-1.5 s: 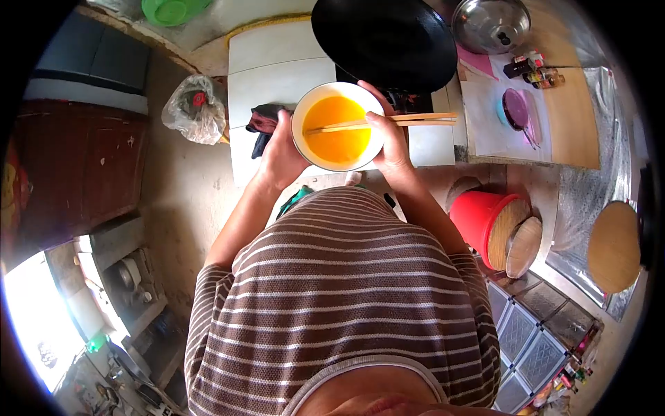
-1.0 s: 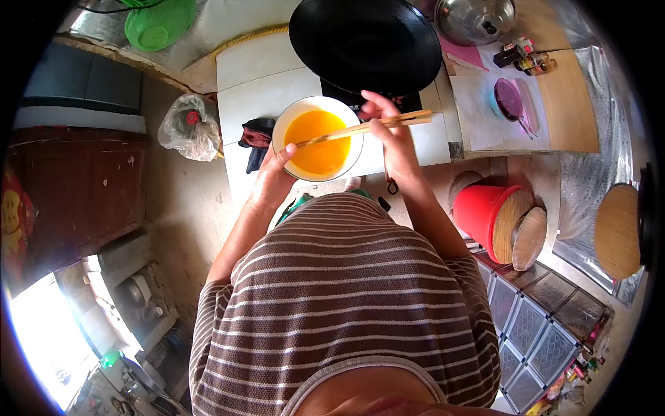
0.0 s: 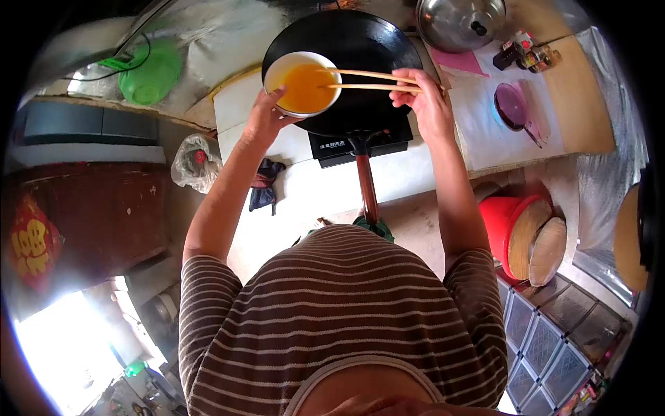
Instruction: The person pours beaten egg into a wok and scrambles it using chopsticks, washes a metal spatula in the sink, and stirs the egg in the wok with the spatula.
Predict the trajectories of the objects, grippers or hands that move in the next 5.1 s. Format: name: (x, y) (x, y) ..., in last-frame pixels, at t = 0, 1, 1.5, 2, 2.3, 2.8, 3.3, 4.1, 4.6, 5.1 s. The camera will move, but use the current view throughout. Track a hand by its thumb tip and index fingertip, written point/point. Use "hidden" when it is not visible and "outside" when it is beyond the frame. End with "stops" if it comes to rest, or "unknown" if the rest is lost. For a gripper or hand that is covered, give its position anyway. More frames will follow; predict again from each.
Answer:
white ceramic bowl: (302, 84) (295, 70) (302, 56) (304, 47) (302, 46) (302, 45) (309, 41) (323, 42) (316, 41) (315, 43)
pair of wooden chopsticks: (379, 80) (409, 65) (392, 65) (366, 67) (364, 69) (378, 72) (365, 72) (383, 66) (357, 78) (374, 67)
left hand: (283, 86)/(286, 81) (278, 71)/(278, 69) (291, 51)/(282, 51) (299, 40)/(279, 41) (297, 39)/(277, 40) (297, 38)/(273, 38) (310, 37)/(279, 29) (320, 51)/(310, 16) (312, 53)/(305, 16) (313, 54)/(302, 17)
right hand: (423, 72)/(398, 74) (442, 60)/(425, 60) (398, 54)/(393, 60) (374, 58)/(369, 63) (374, 59)/(372, 62) (375, 62)/(373, 68) (370, 61)/(367, 68) (376, 62)/(374, 66) (366, 69)/(365, 72) (371, 64)/(369, 67)

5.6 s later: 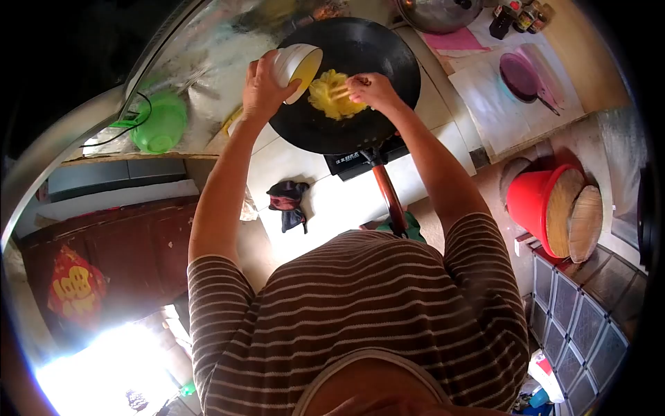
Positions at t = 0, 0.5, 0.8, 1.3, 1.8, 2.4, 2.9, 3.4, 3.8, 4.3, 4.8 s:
white ceramic bowl: (297, 72) (295, 73) (295, 75) (295, 78) (290, 79) (285, 77) (290, 75) (295, 70) (297, 69) (299, 66) (290, 57)
pair of wooden chopsticks: (351, 88) (374, 75) (376, 74) (351, 89) (372, 74) (362, 76) (358, 59) (347, 66) (356, 71) (370, 68) (373, 71)
yellow scrambled egg: (336, 95) (346, 94) (344, 94) (337, 92) (339, 97) (345, 74) (352, 95) stops
left hand: (299, 81)/(275, 50) (295, 83)/(272, 53) (295, 85)/(273, 54) (294, 87)/(272, 58) (291, 89)/(268, 61) (283, 83)/(259, 64) (280, 88)/(260, 59) (287, 93)/(264, 51) (292, 97)/(267, 50) (297, 98)/(273, 46) (286, 83)/(255, 42)
right hand: (353, 81)/(353, 80) (366, 70)/(368, 72) (368, 70)/(369, 76) (356, 79)/(357, 84) (372, 71)/(369, 70) (358, 75)/(359, 72) (387, 49)/(372, 53) (347, 65)/(341, 63) (354, 71)/(348, 67) (380, 67)/(370, 65) (418, 76)/(400, 75)

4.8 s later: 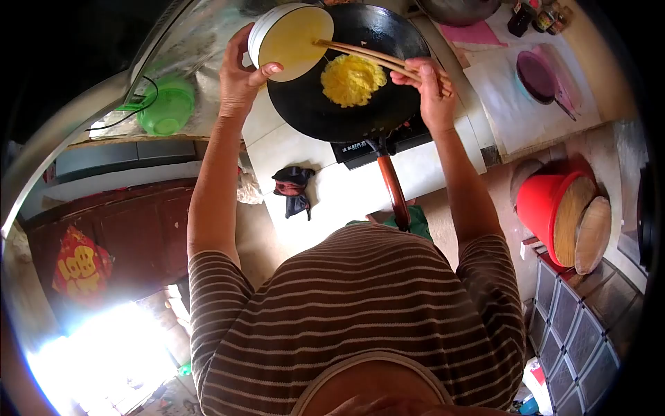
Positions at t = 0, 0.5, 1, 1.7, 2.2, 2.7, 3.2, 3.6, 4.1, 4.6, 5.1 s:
white ceramic bowl: (291, 42) (297, 44) (288, 48) (296, 46) (302, 42) (317, 44) (302, 46) (289, 67) (281, 74) stops
pair of wooden chopsticks: (379, 58) (380, 43) (350, 54) (369, 39) (383, 63) (400, 62) (392, 83) (370, 80) (381, 55) (358, 79) (395, 70)
yellow scrambled egg: (352, 80) (352, 80) (352, 80) (352, 80) (352, 80) (352, 80) (352, 80) (336, 89) (360, 77) (339, 80) (347, 79)
left hand: (286, 68)/(256, 27) (286, 65)/(261, 28) (264, 69)/(253, 32) (286, 78)/(258, 28) (297, 71)/(257, 24) (313, 71)/(276, 25) (307, 69)/(266, 34) (292, 77)/(259, 58) (281, 82)/(253, 67) stops
right hand: (427, 65)/(408, 63) (420, 52)/(401, 47) (368, 36)/(358, 42) (377, 38)/(370, 38) (438, 77)/(418, 72) (448, 78)/(428, 71) (436, 87)/(421, 85) (374, 65)/(371, 69) (374, 50)/(377, 55) (360, 65)/(361, 66) (389, 54)/(390, 60)

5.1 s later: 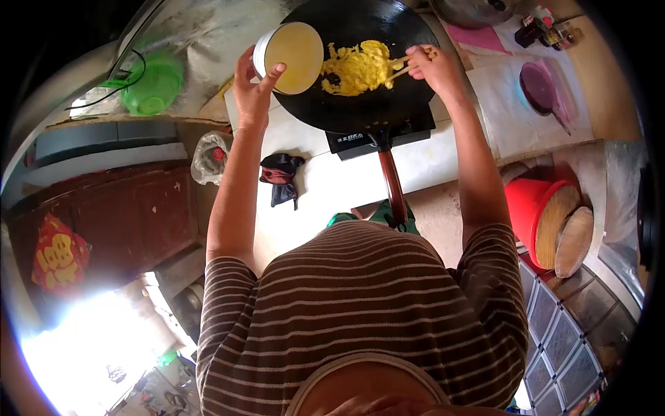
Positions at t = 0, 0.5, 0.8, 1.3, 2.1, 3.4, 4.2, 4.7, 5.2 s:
white ceramic bowl: (289, 58) (289, 58) (285, 57) (291, 61) (287, 63) (282, 60) (317, 33) (296, 30) (276, 51)
pair of wooden chopsticks: (407, 66) (378, 55) (386, 56) (407, 70) (360, 74) (368, 58) (381, 62) (390, 63) (390, 52)
yellow scrambled egg: (359, 69) (352, 69) (355, 70) (357, 69) (334, 76) (331, 72) (335, 75) (343, 72) (358, 60)
left hand: (286, 66)/(259, 50) (284, 65)/(258, 51) (281, 62)/(255, 49) (296, 69)/(265, 47) (292, 70)/(262, 52) (286, 61)/(255, 48) (314, 58)/(282, 24) (306, 54)/(266, 18) (279, 65)/(247, 46)
right hand: (404, 48)/(402, 54) (379, 50)/(379, 49) (386, 50)/(384, 52) (422, 50)/(414, 56) (371, 62)/(366, 63) (405, 46)/(395, 50) (422, 55)/(411, 57) (401, 53)/(393, 56) (399, 39)/(393, 42)

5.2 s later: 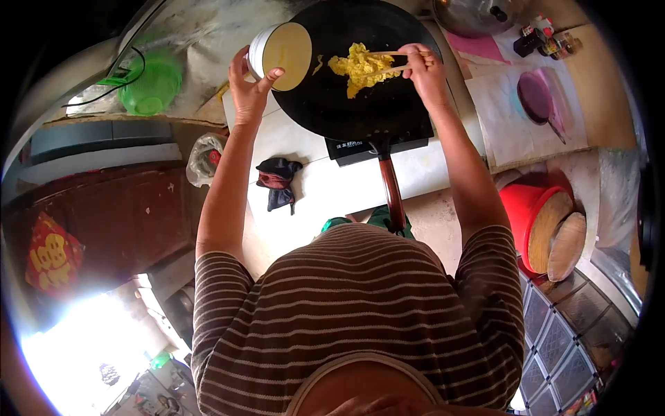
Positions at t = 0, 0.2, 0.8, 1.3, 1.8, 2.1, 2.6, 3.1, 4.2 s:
white ceramic bowl: (282, 56) (280, 60) (278, 66) (312, 69) (312, 66) (315, 60) (321, 45) (325, 39) (336, 22)
pair of wooden chopsticks: (395, 61) (399, 65) (383, 61) (378, 66) (388, 58) (382, 72) (391, 55) (393, 52) (382, 79)
left hand: (284, 70)/(251, 50) (285, 72)/(251, 51) (272, 63)/(251, 57) (268, 75)/(298, 63) (279, 78)/(285, 57) (297, 79)/(280, 46) (317, 75)/(281, 32) (322, 71)/(284, 26) (335, 49)/(291, 8)
right hand: (405, 49)/(398, 52) (405, 52)/(397, 56) (423, 54)/(412, 59) (389, 59)/(379, 62) (407, 47)/(392, 57) (406, 56)/(391, 64) (433, 62)/(415, 62) (430, 50)/(411, 54) (438, 96)/(421, 93)

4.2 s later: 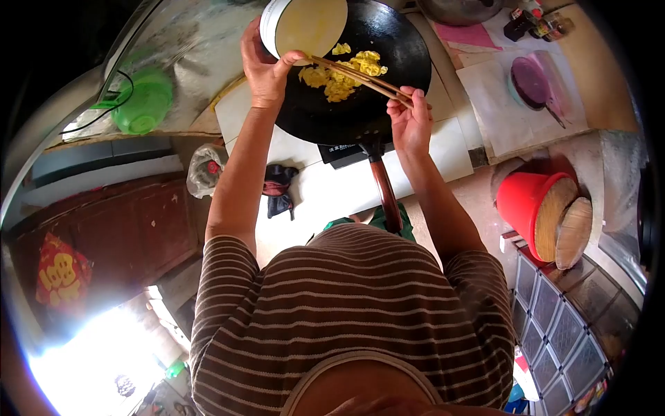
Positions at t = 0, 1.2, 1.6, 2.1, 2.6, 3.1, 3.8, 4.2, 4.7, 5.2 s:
white ceramic bowl: (304, 28) (216, 134) (240, 152) (248, 142) stops
pair of wooden chopsticks: (364, 79) (365, 99) (364, 67) (373, 66) (327, 97) (321, 130) (269, 138) (261, 136) (298, 110) (336, 93)
yellow scrambled egg: (343, 75) (314, 86) (334, 68) (341, 77) (331, 78) (337, 74) (337, 74) (337, 74) (337, 74) (333, 80)
red gas valve knob: (213, 167) (213, 167) (213, 167) (213, 167) (213, 167) (213, 167) (211, 167) (209, 168) (195, 168) (189, 178)
left hand: (306, 56)/(260, 19) (192, 158)/(217, 133) (244, 161)/(246, 156) (242, 152)/(249, 145) (241, 163)/(237, 160) (217, 192)/(218, 188) (215, 160)/(212, 166) (216, 163)/(214, 160) (207, 161)/(205, 156) (334, 204)/(342, 193)
right hand: (423, 92)/(405, 90) (391, 99)/(384, 95) (368, 61)/(367, 62) (376, 59)/(376, 62) (341, 81)/(340, 84) (335, 138)/(338, 135) (262, 140)/(277, 138) (254, 134)/(264, 131) (302, 113)/(310, 111) (350, 83)/(352, 83)

